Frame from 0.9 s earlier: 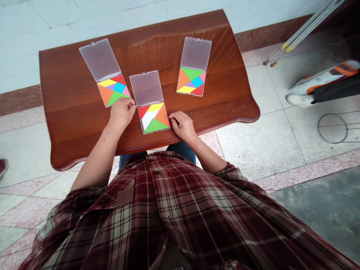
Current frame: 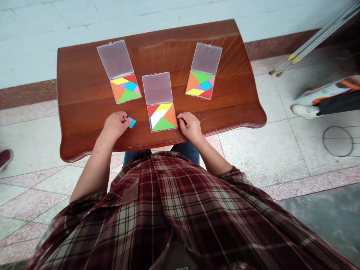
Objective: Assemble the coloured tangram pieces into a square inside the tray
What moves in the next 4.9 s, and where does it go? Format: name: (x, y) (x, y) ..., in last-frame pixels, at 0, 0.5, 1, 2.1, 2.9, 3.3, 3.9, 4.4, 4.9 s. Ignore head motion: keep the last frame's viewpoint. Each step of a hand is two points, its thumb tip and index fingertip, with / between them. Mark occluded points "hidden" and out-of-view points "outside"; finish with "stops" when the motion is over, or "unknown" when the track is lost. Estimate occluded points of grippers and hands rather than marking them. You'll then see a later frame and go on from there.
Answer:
blue square tangram piece: (132, 123) (132, 120) (138, 113) (158, 116) stops

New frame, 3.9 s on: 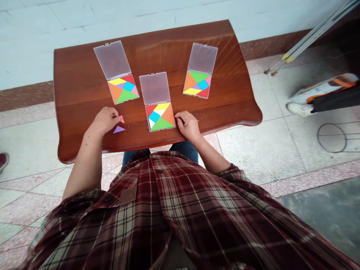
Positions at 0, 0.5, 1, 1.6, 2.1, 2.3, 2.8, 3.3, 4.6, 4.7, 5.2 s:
small pink triangle tangram piece: (121, 119) (123, 119) (124, 117) (124, 116) (156, 108) (162, 106) (163, 111) (160, 112) stops
small purple triangle tangram piece: (119, 130) (119, 130) (119, 130) (119, 130) (119, 130) (119, 130) (119, 130) hidden (124, 127) (130, 128) (151, 124)
left hand: (119, 121)/(118, 120) (121, 121)/(124, 116) (123, 119)/(124, 118) (123, 118)/(121, 119) (156, 111)/(157, 112) (161, 109)/(160, 109) (160, 113)/(159, 114) (153, 109)/(156, 112) (126, 131)/(126, 127) (133, 130)/(132, 129) (151, 123)/(150, 124)
right hand: (179, 119)/(174, 119) (179, 119)/(174, 119) (179, 118)/(174, 119) (179, 118)/(174, 119) (179, 118)/(174, 119) (178, 118)/(173, 119) (178, 119)/(173, 119) (178, 119)/(173, 119) (148, 140)/(143, 139) (149, 139)/(144, 138) (161, 131)/(159, 127)

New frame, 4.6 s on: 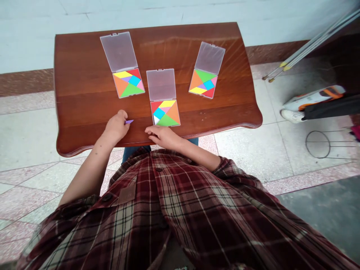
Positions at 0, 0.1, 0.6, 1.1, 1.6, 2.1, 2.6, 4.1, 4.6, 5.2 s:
small purple triangle tangram piece: (129, 121) (135, 123) (158, 119) (160, 119) (157, 119) stops
left hand: (129, 125)/(128, 121) (136, 125)/(135, 124) (155, 119)/(154, 120) (156, 120)/(157, 120) (144, 122)/(147, 121) (153, 130)/(154, 122) (155, 129)/(154, 121) (155, 125)/(151, 115) (156, 125)/(153, 114) (152, 124)/(152, 119)
right hand: (151, 137)/(146, 135) (152, 136)/(147, 134) (165, 127)/(163, 123) (157, 123)/(154, 120) (159, 118)/(159, 118) (157, 117)/(158, 119) (165, 114)/(163, 115) (186, 115)/(182, 115) stops

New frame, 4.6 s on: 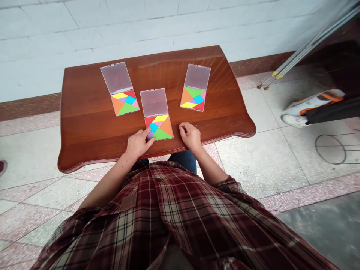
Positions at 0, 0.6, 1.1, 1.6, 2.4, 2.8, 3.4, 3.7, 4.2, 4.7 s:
left hand: (152, 138)/(149, 128) (148, 137)/(149, 133) (147, 137)/(149, 136) (146, 137)/(149, 136) (142, 135)/(143, 129) (153, 138)/(146, 130) (157, 143)/(149, 129) (156, 144)/(149, 130) (155, 145)/(149, 133) (155, 144)/(149, 133)
right hand: (181, 127)/(178, 128) (181, 128)/(179, 128) (181, 127)/(179, 128) (182, 127)/(179, 128) (181, 126)/(179, 127) (170, 135)/(173, 128) (168, 138)/(171, 131) (171, 139)/(171, 131) (172, 140)/(171, 132) (161, 132)/(160, 127)

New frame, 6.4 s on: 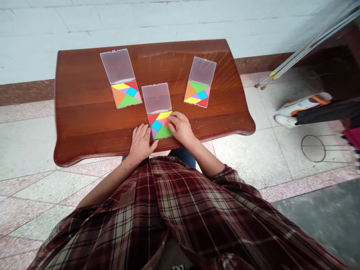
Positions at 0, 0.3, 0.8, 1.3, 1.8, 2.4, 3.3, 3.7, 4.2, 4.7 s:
right hand: (170, 123)/(166, 120) (180, 121)/(175, 118) (178, 122)/(173, 121) (177, 122)/(173, 121) (177, 122)/(173, 121) (178, 121)/(174, 121) (179, 123)/(174, 123) (173, 127)/(169, 126) (163, 128)/(160, 128) (164, 127)/(163, 127)

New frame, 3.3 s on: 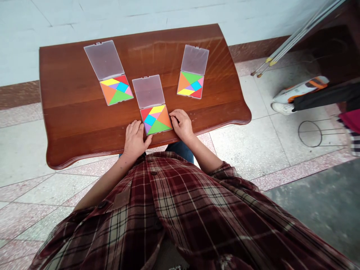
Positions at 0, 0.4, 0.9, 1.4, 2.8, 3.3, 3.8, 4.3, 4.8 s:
blue square tangram piece: (150, 120) (150, 120) (150, 120) (150, 120) (150, 120) (150, 120) (150, 120) (150, 122) (152, 129)
right hand: (173, 117)/(168, 117) (168, 121)/(163, 121) (158, 124)/(154, 124) (158, 123)/(157, 123) (157, 123)/(155, 124) (157, 121)/(158, 122) (157, 119)/(154, 118) (155, 123)/(153, 116) (154, 121)/(152, 118)

